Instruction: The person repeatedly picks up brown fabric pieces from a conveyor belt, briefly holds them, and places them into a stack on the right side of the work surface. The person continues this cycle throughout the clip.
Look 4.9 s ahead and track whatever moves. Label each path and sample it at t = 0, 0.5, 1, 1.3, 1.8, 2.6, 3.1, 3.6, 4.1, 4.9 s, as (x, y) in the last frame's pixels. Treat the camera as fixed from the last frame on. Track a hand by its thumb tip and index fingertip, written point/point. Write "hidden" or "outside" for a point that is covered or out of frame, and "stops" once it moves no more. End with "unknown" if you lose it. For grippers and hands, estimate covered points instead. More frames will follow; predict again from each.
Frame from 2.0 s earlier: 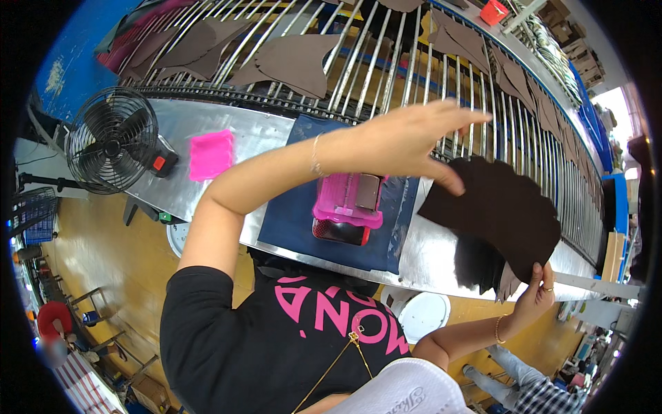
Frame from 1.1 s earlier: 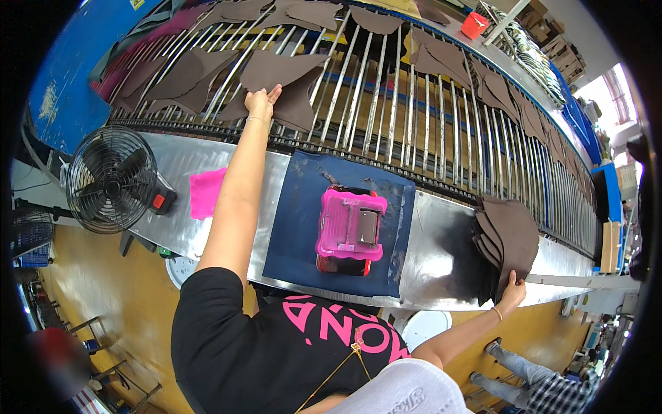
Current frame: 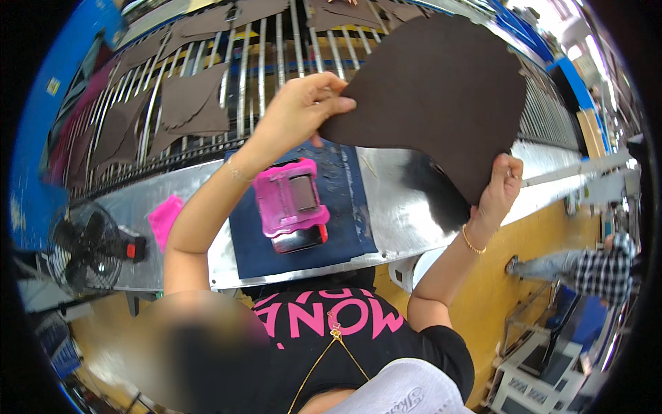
brown scalloped fabric piece: (440, 98) (486, 98) (437, 51) (402, 56) (260, 106) (424, 149) (423, 128) (359, 109) (336, 109) (287, 128)
left hand: (351, 105)/(346, 96) (410, 90)/(403, 91) (317, 43)/(329, 41) (246, 80)/(255, 63) (139, 191)/(136, 182) (301, 187)/(295, 180) (329, 159)/(338, 158) (262, 136)/(282, 129) (226, 140)/(245, 126) (229, 92)/(240, 88)
right hand: (504, 153)/(499, 165) (535, 155)/(532, 163) (509, 155)/(518, 151) (397, 144)/(397, 129) (304, 181)/(307, 175) (435, 187)/(438, 193) (484, 187)/(478, 171) (454, 153)/(441, 139) (439, 146)/(424, 130) (385, 154)/(358, 135)

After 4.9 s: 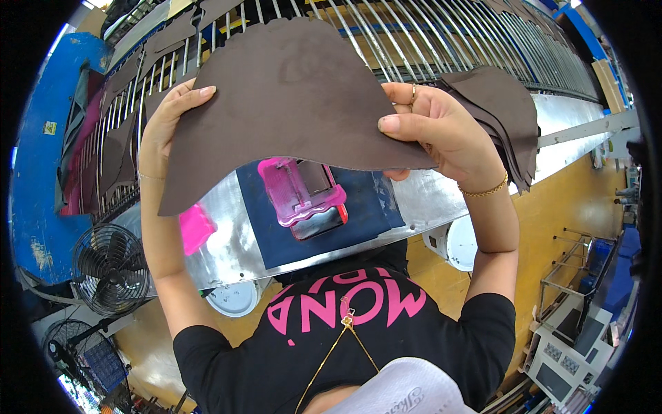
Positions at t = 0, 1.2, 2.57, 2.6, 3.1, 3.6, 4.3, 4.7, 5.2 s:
brown scalloped fabric piece: (290, 109) (225, 132) (239, 131) (236, 136) (189, 175) (123, 74) (133, 138) (151, 126) (144, 132)
left hand: (211, 89)/(224, 80) (138, 163)/(133, 139) (171, 98)/(175, 83) (169, 99)/(173, 84) (130, 143)/(131, 118) (95, 112)/(102, 105) (154, 116)/(144, 136) (159, 119)/(164, 113) (266, 190)/(263, 160)
right hand: (389, 123)/(358, 105) (319, 169)/(314, 164) (346, 144)/(327, 126) (344, 146)/(326, 126) (315, 155)/(295, 137) (435, 15)/(420, 4) (481, 106)/(473, 99) (496, 119)/(490, 111) (362, 214)/(368, 187)

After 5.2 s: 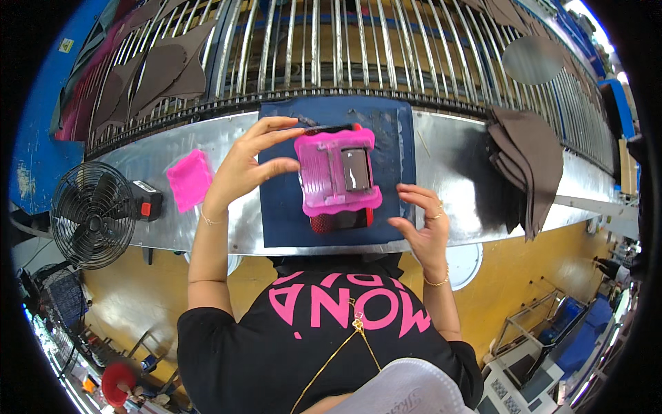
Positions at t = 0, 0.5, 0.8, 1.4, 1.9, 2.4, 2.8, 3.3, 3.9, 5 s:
brown scalloped fabric piece: (538, 155) (538, 155) (538, 155) (538, 155) (538, 155) (535, 156) (575, 111) (334, 63) (361, 138) (368, 41)
left hand: (299, 168)/(302, 133) (321, 213)/(307, 139) (322, 211)/(308, 143) (322, 213)/(307, 145) (320, 208)/(301, 135) (321, 209)/(293, 131) (294, 170)/(263, 111) (160, 146)/(155, 116) (251, 164)/(250, 163) (240, 77)/(243, 99)
right hand: (388, 220)/(403, 195) (370, 211)/(381, 192) (371, 211)/(380, 193) (371, 214)/(379, 197) (529, 183)/(528, 195) (541, 200)/(551, 209) (576, 189)/(583, 184) (381, 152)/(383, 137) (425, 168)/(417, 161) (475, 85)/(463, 67)

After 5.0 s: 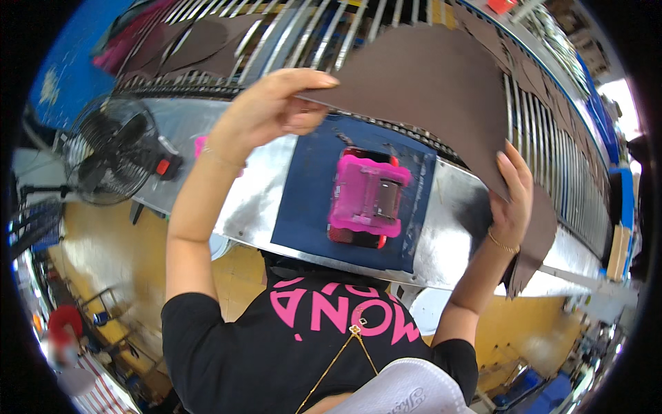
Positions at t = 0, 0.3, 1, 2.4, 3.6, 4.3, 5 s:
brown scalloped fabric piece: (429, 88) (378, 69) (332, 61) (302, 55) stops
brown scalloped fabric piece: (538, 233) (538, 233) (538, 233) (538, 233) (378, 88) (462, 205) (497, 153)
left hand: (326, 78)/(321, 98) (272, 71)/(263, 90) (231, 77)/(230, 90) (229, 88)/(235, 71) (222, 99)/(227, 91) (351, 174)/(355, 165) (420, 145)/(421, 136)
right hand: (504, 151)/(497, 133) (470, 118)/(460, 103) (418, 89)/(411, 72) (526, 250)/(533, 263) (396, 182)/(403, 164) (458, 235)/(461, 227) (539, 237)/(539, 218)

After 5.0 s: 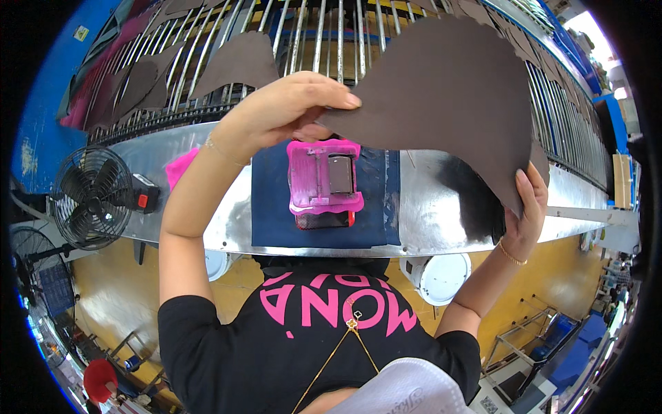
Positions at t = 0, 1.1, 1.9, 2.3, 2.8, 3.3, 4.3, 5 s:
brown scalloped fabric piece: (450, 98) (340, 71) (374, 145) (468, 153) (462, 112) (463, 81) (228, 45) (239, 58)
left hand: (347, 112)/(351, 103) (180, 102)/(175, 94) (260, 155)/(256, 150) (344, 163)/(337, 155) (366, 139)/(363, 145) (348, 80)/(369, 45) (214, 64)/(208, 60) (215, 65)/(199, 61)
right hand: (520, 173)/(515, 154) (381, 156)/(382, 138) (417, 180)/(415, 171) (486, 194)/(487, 198) (534, 194)/(535, 176) (536, 143)/(539, 121) (542, 190)/(541, 183) (524, 204)/(532, 213)

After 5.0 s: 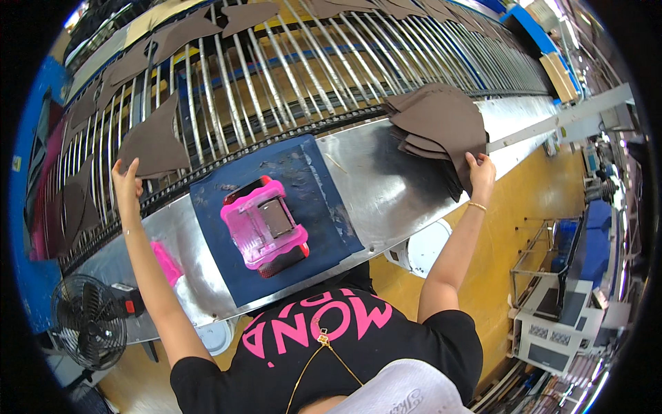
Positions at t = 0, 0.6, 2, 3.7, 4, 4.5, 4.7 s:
brown scalloped fabric piece: (153, 143) (123, 173) stops
brown scalloped fabric piece: (447, 119) (335, 75) (398, 124) (236, 169) (151, 123) (104, 144) (121, 142)
left hand: (136, 158)/(122, 159) (206, 172)/(195, 142) (280, 201)/(271, 197) (169, 135)/(173, 120) (77, 141)/(84, 124) (123, 155)/(110, 151) (132, 153)/(124, 147)
right hand: (468, 153)/(480, 156) (394, 129)/(397, 115) (434, 168)/(437, 169) (337, 172)/(308, 169) (408, 87)/(376, 81) (446, 124)/(429, 115) (479, 142)/(468, 133)

